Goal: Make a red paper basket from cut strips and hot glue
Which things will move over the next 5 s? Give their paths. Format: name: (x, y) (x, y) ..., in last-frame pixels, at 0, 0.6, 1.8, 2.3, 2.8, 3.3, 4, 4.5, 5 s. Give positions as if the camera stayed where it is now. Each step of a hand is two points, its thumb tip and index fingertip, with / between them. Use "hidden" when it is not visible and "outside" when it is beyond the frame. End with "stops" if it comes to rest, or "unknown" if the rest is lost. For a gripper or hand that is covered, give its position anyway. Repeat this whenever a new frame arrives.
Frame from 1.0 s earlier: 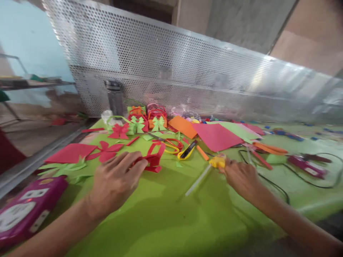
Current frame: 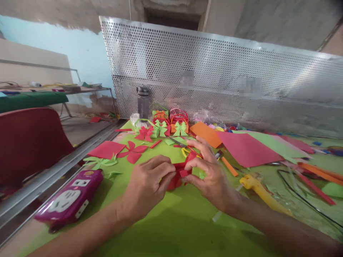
red paper basket: (180, 174) (185, 176) (183, 177) (184, 176) (184, 175) (184, 175) (182, 172) (183, 176) (186, 176)
left hand: (174, 169)/(176, 173) (178, 176)/(181, 180) (179, 176)/(182, 182) (181, 177)/(183, 182) (181, 178)/(185, 182) (178, 176)/(181, 180) (172, 163)/(171, 168) (174, 166)/(172, 171) (177, 167)/(175, 173)
right hand: (184, 172)/(188, 173) (186, 170)/(191, 171) (193, 169)/(185, 179) (193, 171)/(185, 181) (193, 170)/(192, 186) (193, 169)/(190, 180) (197, 159)/(196, 158) (189, 169)/(187, 158) (191, 167)/(186, 162)

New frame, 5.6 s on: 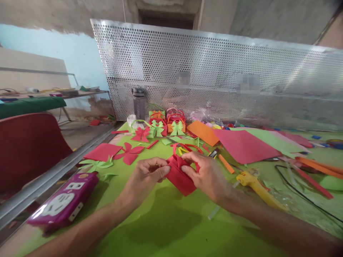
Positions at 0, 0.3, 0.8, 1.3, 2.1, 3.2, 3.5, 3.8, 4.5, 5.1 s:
red paper basket: (181, 175) (181, 175) (178, 175) (174, 174) (174, 179) (174, 165) (176, 175) stops
left hand: (172, 168)/(170, 175) (172, 168)/(170, 174) (174, 169)/(174, 177) (168, 180)/(171, 183) (167, 177)/(174, 181) (160, 170)/(167, 174) (163, 168)/(166, 173) (166, 171)/(168, 176) (169, 175)/(174, 164) (164, 176)/(168, 162)
right hand: (185, 166)/(180, 161) (182, 166)/(180, 164) (177, 168)/(178, 170) (178, 168)/(177, 174) (183, 171)/(179, 177) (190, 164)/(188, 167) (186, 166)/(185, 166) (186, 170)/(185, 172) (185, 168)/(188, 176) (184, 170)/(189, 176)

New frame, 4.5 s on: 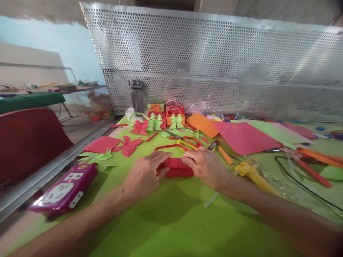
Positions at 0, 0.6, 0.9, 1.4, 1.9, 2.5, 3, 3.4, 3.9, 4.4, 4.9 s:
left hand: (167, 166)/(172, 155) (162, 166)/(165, 154) (165, 176)/(165, 174) (169, 175)/(171, 173) (169, 171)/(169, 177) (167, 171)/(169, 175) (170, 172)/(170, 181) (170, 174)/(171, 181) (168, 177)/(170, 180) (164, 170)/(168, 175) (160, 168)/(161, 170)
right hand: (182, 159)/(185, 166) (182, 161)/(186, 167) (181, 160)/(185, 166) (182, 160)/(184, 166) (183, 161)/(182, 167) (189, 161)/(180, 156) (183, 157)/(180, 163) (185, 161)/(182, 168) (187, 166)/(183, 167) (192, 165)/(184, 165) (193, 169)/(186, 171)

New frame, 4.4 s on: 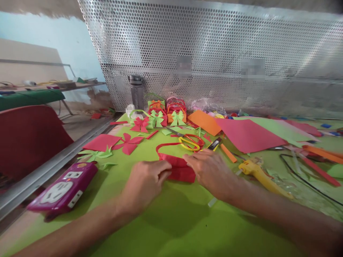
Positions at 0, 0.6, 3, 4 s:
red paper basket: (178, 168) (176, 172) (169, 179) (179, 171)
left hand: (166, 169)/(170, 173) (161, 167)/(163, 168) (158, 181)/(163, 181) (172, 174)/(178, 160)
right hand: (194, 163)/(186, 164) (196, 167)/(188, 169) (185, 185)/(174, 171) unknown

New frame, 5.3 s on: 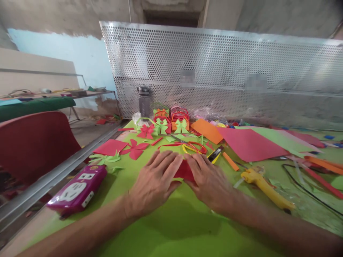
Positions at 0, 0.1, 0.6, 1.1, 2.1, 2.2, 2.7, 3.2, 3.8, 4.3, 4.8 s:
red paper basket: (182, 169) (181, 160) (174, 164) (167, 164) (176, 174) (176, 175) (174, 174) (169, 173) (165, 162) (166, 168) (167, 168)
left hand: (181, 179)/(183, 157) (179, 174)/(174, 149) (187, 176)/(185, 159) (176, 176)/(173, 153) (181, 192)/(184, 168) (182, 194)/(184, 170) (184, 194)/(182, 164) (176, 177)/(178, 161) (169, 156)/(172, 150) (158, 146)/(169, 156) (160, 146)/(171, 158)
right hand: (188, 177)/(183, 155) (188, 171)/(187, 149) (177, 187)/(178, 158) (177, 179)/(177, 155) (188, 176)/(179, 176) (187, 178)/(178, 176) (185, 176)/(183, 178) (179, 188)/(180, 182) (186, 171)/(184, 167) (181, 182)/(179, 172) (178, 182)/(176, 171)

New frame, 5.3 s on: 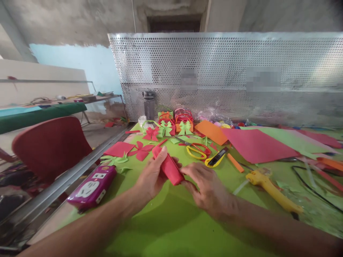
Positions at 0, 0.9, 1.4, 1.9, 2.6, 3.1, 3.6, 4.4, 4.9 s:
red paper basket: (169, 166) (174, 168) (181, 162) (186, 155) (181, 152) (179, 147) (180, 147) (181, 149) (181, 151)
left hand: (168, 148)/(172, 157) (171, 151)/(177, 152) (174, 165)/(176, 146) (172, 158)/(171, 157) (165, 156)/(165, 155) (164, 155)/(164, 154) (168, 155)/(164, 156) (170, 158)/(168, 158) (168, 158)/(167, 158)
right hand: (185, 180)/(178, 176) (176, 190)/(178, 156) (185, 177)/(188, 147) (198, 164)/(193, 144) (205, 146)/(205, 148) (196, 155)/(198, 160) (197, 154)/(198, 154) (198, 153)/(200, 151) (197, 153)/(200, 159)

